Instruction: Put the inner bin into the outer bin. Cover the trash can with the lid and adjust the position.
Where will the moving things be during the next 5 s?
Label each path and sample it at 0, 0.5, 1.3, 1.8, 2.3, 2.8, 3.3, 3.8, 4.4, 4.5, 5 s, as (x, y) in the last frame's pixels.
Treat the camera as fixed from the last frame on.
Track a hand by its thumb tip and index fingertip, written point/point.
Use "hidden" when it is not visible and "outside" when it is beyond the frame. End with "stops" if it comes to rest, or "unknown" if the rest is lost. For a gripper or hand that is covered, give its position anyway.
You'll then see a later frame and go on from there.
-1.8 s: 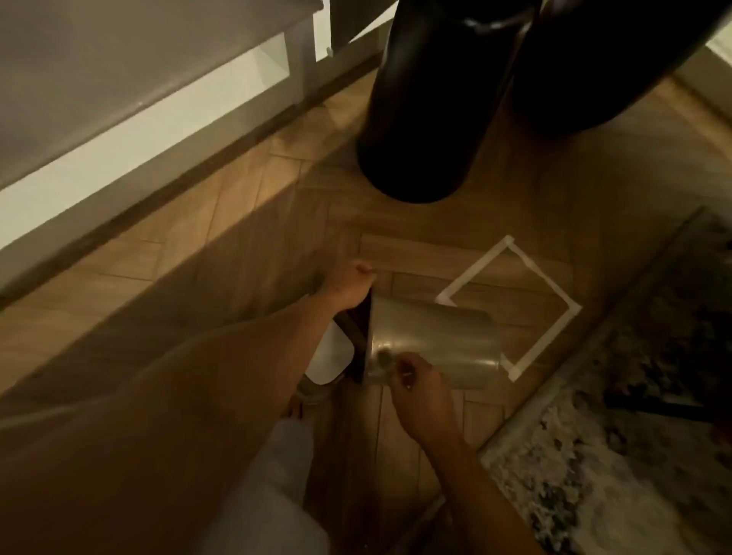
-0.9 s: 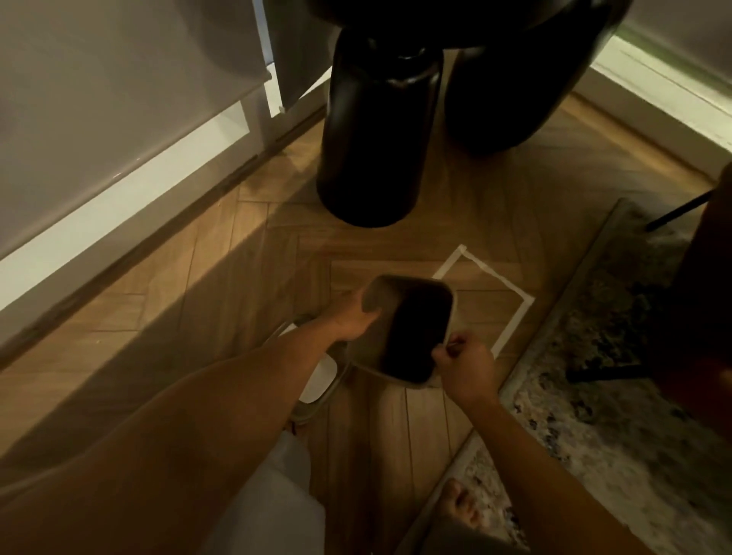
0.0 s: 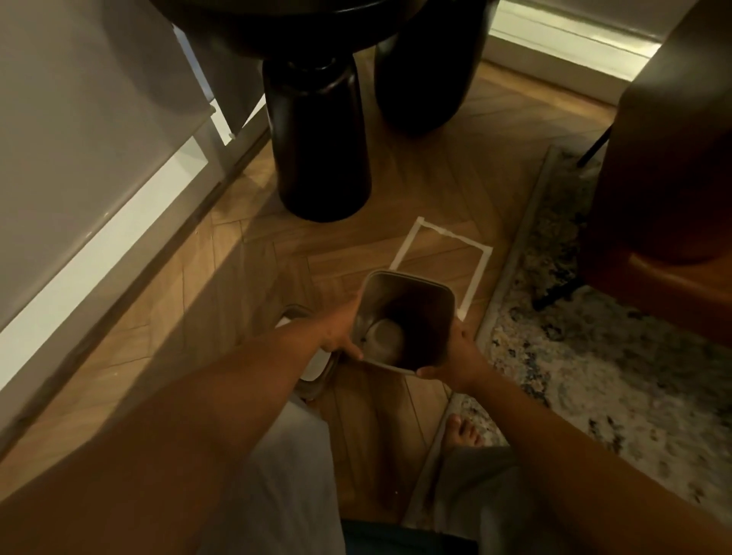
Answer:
beige plastic trash bin: (403, 324) (412, 337) (405, 345) (404, 354) stops
beige and white swing lid: (308, 357) (308, 357) (308, 357) (286, 344) (296, 339) (257, 333) (321, 309) (389, 297) (412, 312) (416, 316) (418, 331)
left hand: (366, 360)/(369, 287) (371, 371)/(380, 300) (313, 311)/(306, 312) (262, 342)/(251, 337) (261, 340)/(260, 348) (247, 297)/(246, 294) (259, 268)/(278, 283) (352, 262)/(350, 279) (396, 289)/(373, 274) (398, 306)/(379, 280) (393, 329)/(381, 294)
right hand: (416, 372)/(445, 313) (416, 393)/(455, 336) (368, 318)/(375, 295) (285, 346)/(290, 332) (280, 375)/(283, 368) (268, 329)/(265, 335) (347, 275)/(333, 275) (433, 274)/(437, 263) (437, 293)/(454, 280) (439, 304)/(455, 288) (441, 321)/(454, 310)

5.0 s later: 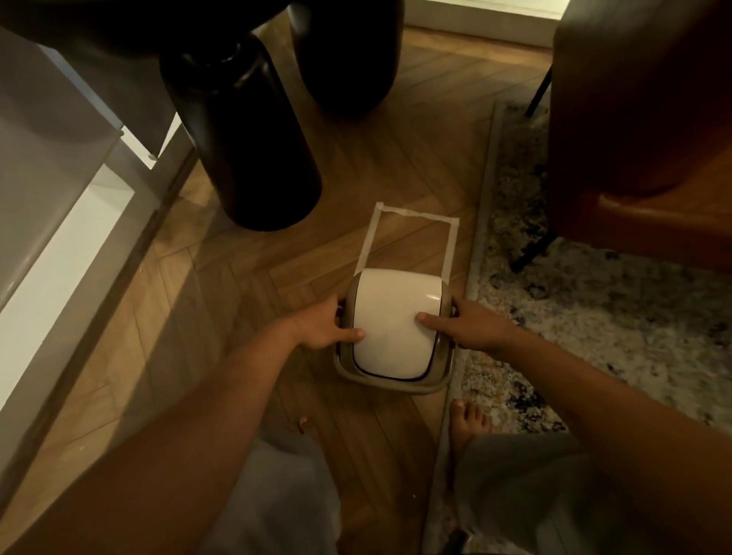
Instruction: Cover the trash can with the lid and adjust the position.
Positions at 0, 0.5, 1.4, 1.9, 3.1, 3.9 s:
left hand: (367, 333)/(348, 296) (359, 349)/(346, 303) (357, 342)/(349, 305) (356, 342)/(348, 305) (378, 362)/(348, 277) (383, 390)/(346, 316)
right hand: (417, 313)/(429, 296) (417, 351)/(420, 300) (417, 354)/(413, 310) (410, 358)/(418, 319) (408, 375)/(446, 299) (398, 386)/(458, 310)

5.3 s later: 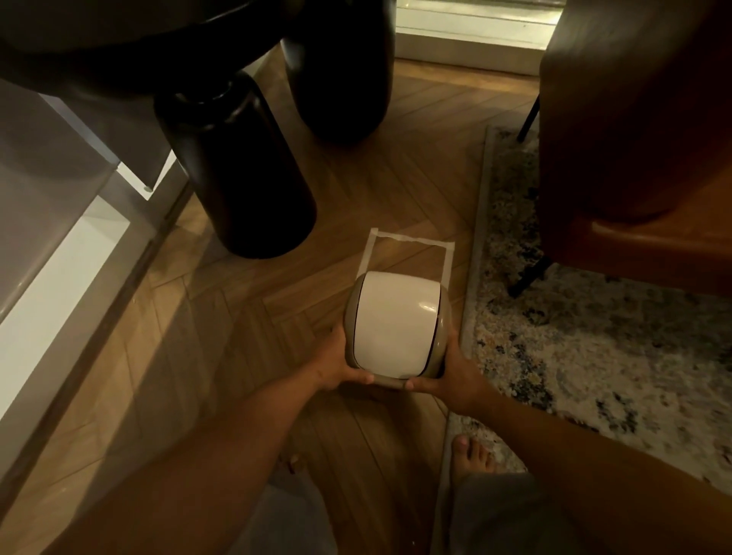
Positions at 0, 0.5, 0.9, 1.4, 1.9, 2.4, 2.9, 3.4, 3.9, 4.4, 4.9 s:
beige plastic trash bin: hidden hidden hidden hidden (409, 289) (416, 255) (416, 255) (411, 263) (411, 262) stops
beige and white swing lid: (396, 326) (408, 312) (408, 280) (413, 256) (417, 241) (426, 204) (424, 203) (418, 212) (418, 211) stops
left hand: (375, 380)/(350, 318) (388, 364)/(362, 303) (386, 327)/(364, 283) (390, 296)/(369, 260) (394, 282)/(374, 252) (403, 243)/(384, 207) (399, 241)/(382, 211) (397, 251)/(376, 222) (395, 246)/(372, 211) (398, 249)/(385, 182) (395, 247)/(382, 180)
right hand: (406, 387)/(435, 319) (419, 375)/(455, 306) (416, 334)/(451, 277) (421, 301)/(456, 256) (425, 287)/(458, 243) (434, 251)/(466, 208) (435, 249)/(458, 207) (433, 257)/(455, 210) (429, 253)/(461, 211) (422, 257)/(455, 191) (423, 254)/(456, 189)

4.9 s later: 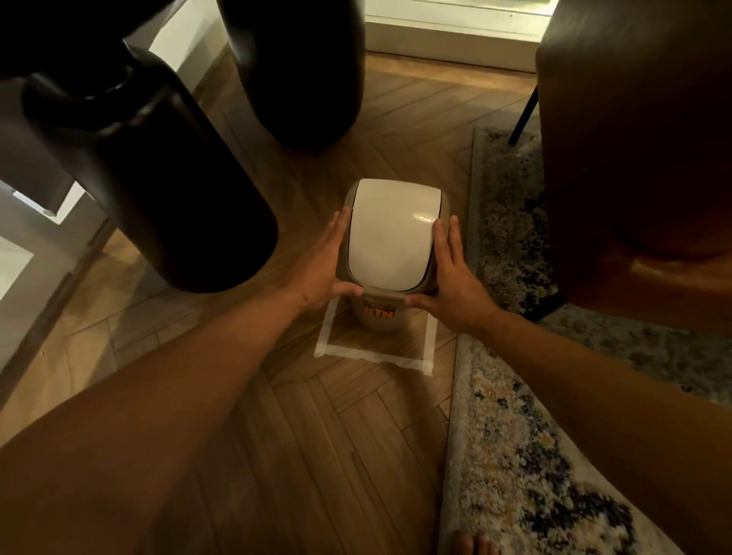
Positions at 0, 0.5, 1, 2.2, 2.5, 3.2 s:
left hand: (367, 292)/(346, 203) (369, 291)/(345, 202) (368, 282)/(348, 194) (360, 276)/(337, 233) stops
right hand: (404, 300)/(446, 214) (407, 297)/(448, 209) (408, 290)/(449, 204) (408, 284)/(438, 238) stops

